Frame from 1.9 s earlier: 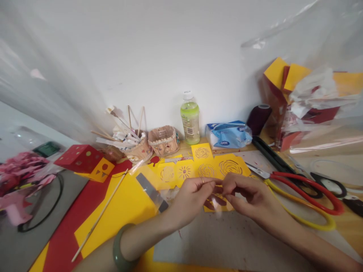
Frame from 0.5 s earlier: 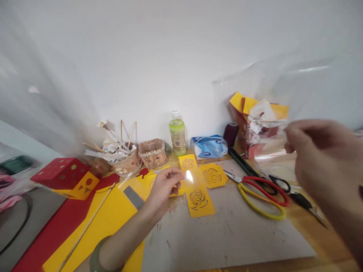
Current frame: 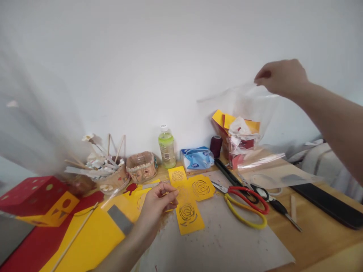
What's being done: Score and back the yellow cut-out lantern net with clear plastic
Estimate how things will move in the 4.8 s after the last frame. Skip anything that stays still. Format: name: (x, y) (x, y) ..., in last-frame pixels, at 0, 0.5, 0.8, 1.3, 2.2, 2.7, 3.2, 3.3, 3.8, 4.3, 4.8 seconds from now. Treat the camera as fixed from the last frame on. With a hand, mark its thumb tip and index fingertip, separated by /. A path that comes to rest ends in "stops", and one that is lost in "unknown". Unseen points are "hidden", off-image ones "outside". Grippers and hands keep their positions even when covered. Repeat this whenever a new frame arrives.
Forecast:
small clear plastic square: (184, 196) (186, 199) (186, 199) (186, 200) (186, 209) (189, 215) (190, 218) (190, 219) (192, 222) stops
left hand: (180, 190)/(173, 194) (181, 189)/(175, 194) (181, 190)/(174, 193) (179, 191)/(174, 193) (176, 193)/(177, 200) (174, 202)/(177, 206) (183, 235)/(184, 235) (182, 239)/(183, 235) (185, 247)/(184, 240) (188, 256)/(185, 245) (187, 249)/(185, 238)
right hand: (258, 79)/(259, 79) (257, 76)/(262, 84) (261, 69)/(260, 82) (194, 195)/(191, 197) (200, 206)/(190, 202) (194, 202)/(200, 215) (191, 209)/(199, 223) (191, 210)/(200, 222) (196, 212)/(201, 226) (195, 210)/(204, 225) (197, 213)/(205, 227)

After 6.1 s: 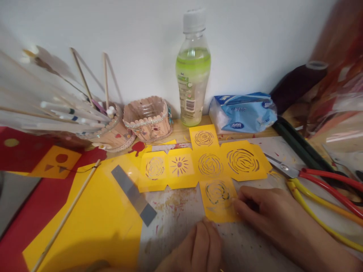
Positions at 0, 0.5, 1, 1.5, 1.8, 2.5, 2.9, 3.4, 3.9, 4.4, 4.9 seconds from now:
left hand: (222, 245)/(215, 227) (227, 241)/(220, 228) (224, 237)/(219, 228) (223, 239)/(220, 229) (218, 212)/(219, 204) (209, 223)/(221, 209) (216, 257)/(216, 226) (221, 270)/(217, 236) (219, 271)/(216, 235) outside/(217, 236) (218, 269)/(217, 235)
right hand: (237, 201)/(249, 219) (236, 198)/(246, 216) (233, 199)/(242, 217) (242, 197)/(249, 214) (241, 196)/(231, 190) (248, 210)/(242, 211) (226, 188)/(228, 190) (214, 213)/(213, 219) (211, 214)/(212, 219) (211, 211)/(210, 217) (212, 208)/(209, 214)

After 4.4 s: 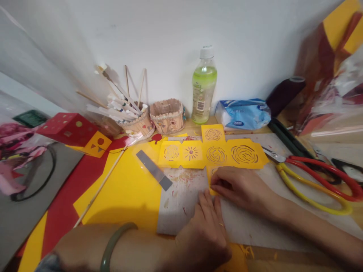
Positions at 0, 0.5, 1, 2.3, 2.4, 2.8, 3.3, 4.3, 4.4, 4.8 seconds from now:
thin clear protective film: hidden hidden (213, 182) (221, 169) (220, 169) (232, 162) (334, 119) outside outside outside
left hand: (220, 219)/(220, 199) (220, 219)/(220, 199) (221, 219)/(220, 199) (224, 214)/(221, 197) (230, 214)/(227, 201) (224, 210)/(226, 193) (222, 195)/(228, 185) (221, 193)/(230, 186) stops
right hand: (216, 184)/(215, 189) (217, 182)/(214, 187) (215, 185)/(215, 187) (222, 165)/(228, 174) (221, 167)/(226, 174) (232, 155)/(236, 163) (351, 104)/(351, 115) unknown

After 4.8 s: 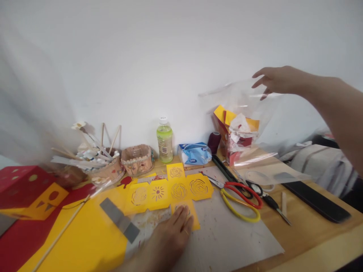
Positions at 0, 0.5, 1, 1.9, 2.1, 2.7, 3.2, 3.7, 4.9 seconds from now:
yellow cut-out lantern net: (179, 191) (179, 191) (179, 191) (179, 191) (179, 191) (179, 191) (179, 191) (179, 191) (182, 217)
long clear plastic strip: (113, 213) (113, 213) (113, 213) (113, 213) (113, 213) (111, 213) (150, 179) (161, 184) (170, 208)
left hand: (183, 226)/(191, 217) (184, 227)/(191, 217) (184, 227)/(189, 213) (183, 246)/(183, 225) (181, 260)/(180, 249) (84, 237)/(104, 219) (136, 184)/(142, 182) (164, 189)/(164, 175) (171, 212)/(157, 187)
right hand: (262, 79)/(262, 94) (259, 80)/(262, 84) (202, 183)/(190, 178) (197, 237)/(181, 211) (198, 239)/(182, 208) (229, 191)/(222, 180) (189, 213)/(189, 207) (185, 196)/(180, 186) (196, 209)/(188, 203)

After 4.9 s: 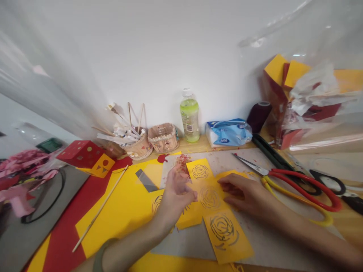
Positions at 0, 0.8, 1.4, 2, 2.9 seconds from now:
long clear plastic strip: (196, 189) (186, 195) (183, 199) stops
left hand: (197, 193)/(183, 167) (162, 171)/(143, 159) (200, 225)/(209, 215) (200, 226)/(207, 218) (202, 224)/(205, 214)
right hand: (227, 194)/(218, 187) (230, 202)/(214, 203) (228, 205)/(213, 204) (230, 206)/(214, 203) (228, 205)/(216, 202)

